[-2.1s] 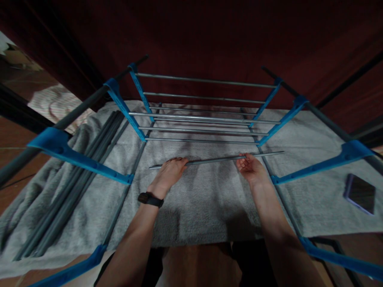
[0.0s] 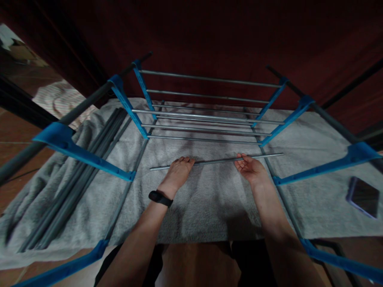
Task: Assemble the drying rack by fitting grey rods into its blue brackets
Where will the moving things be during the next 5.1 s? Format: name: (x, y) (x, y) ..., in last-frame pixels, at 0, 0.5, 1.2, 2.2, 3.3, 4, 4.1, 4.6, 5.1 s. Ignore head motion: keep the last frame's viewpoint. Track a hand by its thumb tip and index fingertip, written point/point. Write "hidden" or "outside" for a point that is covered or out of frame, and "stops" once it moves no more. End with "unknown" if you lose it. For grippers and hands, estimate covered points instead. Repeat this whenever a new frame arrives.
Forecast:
grey metal rod: (217, 160) (216, 160) (211, 162) (203, 159) (192, 157) (191, 161) (191, 161) (199, 164) (206, 167)
left hand: (188, 166)/(193, 167) (188, 166)/(193, 167) (188, 166)/(193, 167) (178, 162)/(188, 158) (179, 162)/(190, 157) (184, 163)/(189, 161) (185, 163)/(189, 161) (187, 167)/(192, 163) (187, 169)/(193, 166)
right hand: (242, 159)/(245, 155) (242, 159)/(245, 155) (237, 160)/(239, 156) (248, 158)/(251, 155) (245, 158)/(247, 155) (251, 160)/(254, 157) (251, 160)/(254, 158) (258, 161)/(261, 159) (268, 163)/(272, 162)

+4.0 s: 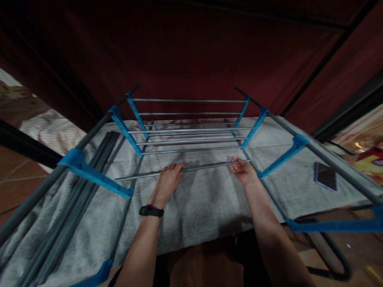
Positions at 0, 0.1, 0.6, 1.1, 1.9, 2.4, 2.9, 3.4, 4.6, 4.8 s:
grey metal rod: (185, 170) (186, 170) (192, 171) (199, 173) (202, 170) (207, 168) (210, 166) (210, 167) (205, 169) (205, 169)
left hand: (180, 172)/(184, 170) (180, 172)/(183, 170) (182, 175)/(186, 171) (183, 177)/(188, 174) (184, 177)/(184, 176) (180, 174)/(182, 174) (168, 174)/(168, 174) (165, 175)/(167, 174) (178, 176)/(179, 177) (179, 175)/(180, 177)
right hand: (236, 161)/(238, 158) (236, 161)/(238, 158) (242, 160)/(243, 159) (249, 161)/(252, 159) (241, 161)/(242, 157) stops

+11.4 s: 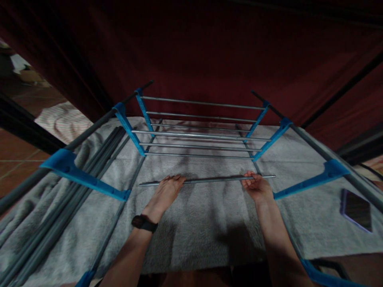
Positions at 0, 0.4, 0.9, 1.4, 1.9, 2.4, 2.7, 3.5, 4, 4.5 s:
grey metal rod: (207, 180) (207, 180) (207, 181) (207, 181) (206, 179) (206, 179) (206, 179) (206, 179) (206, 178) (199, 175)
left hand: (181, 184)/(185, 185) (180, 184)/(185, 186) (181, 183)/(185, 186) (181, 184)/(185, 186) (179, 183)/(185, 182) (179, 182)/(184, 182) (178, 182)/(184, 183) (179, 182)/(184, 183) (176, 182)/(184, 180) (170, 180)/(180, 175)

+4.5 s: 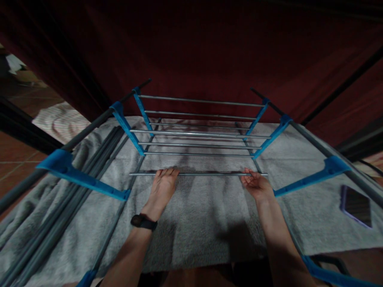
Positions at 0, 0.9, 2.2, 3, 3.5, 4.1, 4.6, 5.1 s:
grey metal rod: (199, 174) (194, 173) (192, 170) (198, 171) (201, 172) (198, 174) (207, 172) (207, 172)
left hand: (170, 179)/(179, 174) (172, 178)/(183, 173) (156, 174)/(160, 169) (143, 174)/(141, 168) (144, 169)/(142, 164) (142, 172)/(138, 165) (148, 169)/(144, 165) (159, 169)/(159, 165)
right hand: (249, 174)/(251, 171) (249, 174)/(251, 170) (257, 172)/(257, 169) (261, 178)/(264, 171) (269, 177)/(264, 170) (267, 177)/(262, 170) (261, 175)/(257, 170) (253, 174)/(253, 169)

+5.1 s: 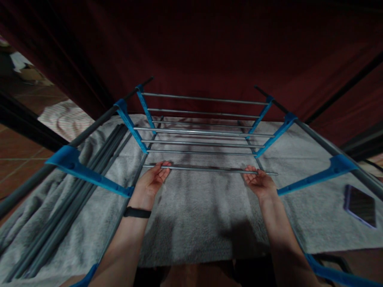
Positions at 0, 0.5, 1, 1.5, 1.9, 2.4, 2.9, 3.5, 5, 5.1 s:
grey metal rod: (210, 170) (205, 168) (202, 168) (190, 167) (192, 167) (184, 166) (178, 164) (178, 160) (166, 132) (167, 130)
left hand: (162, 166)/(162, 163) (170, 167)/(171, 164) (168, 166)/(169, 165) (156, 163)/(158, 163) (166, 164)/(166, 163) (178, 164)/(172, 165) (179, 162)/(174, 163) (189, 164)/(186, 162) (198, 170)/(200, 162) (198, 170)/(200, 160)
right hand: (255, 173)/(255, 168) (248, 172)/(250, 168) (244, 172)/(245, 167) (255, 174)/(257, 170) (256, 175)/(258, 171) (248, 173)/(249, 169) (243, 174)/(241, 170) (248, 179)/(245, 178) (208, 188)/(203, 183) (207, 190)/(202, 184)

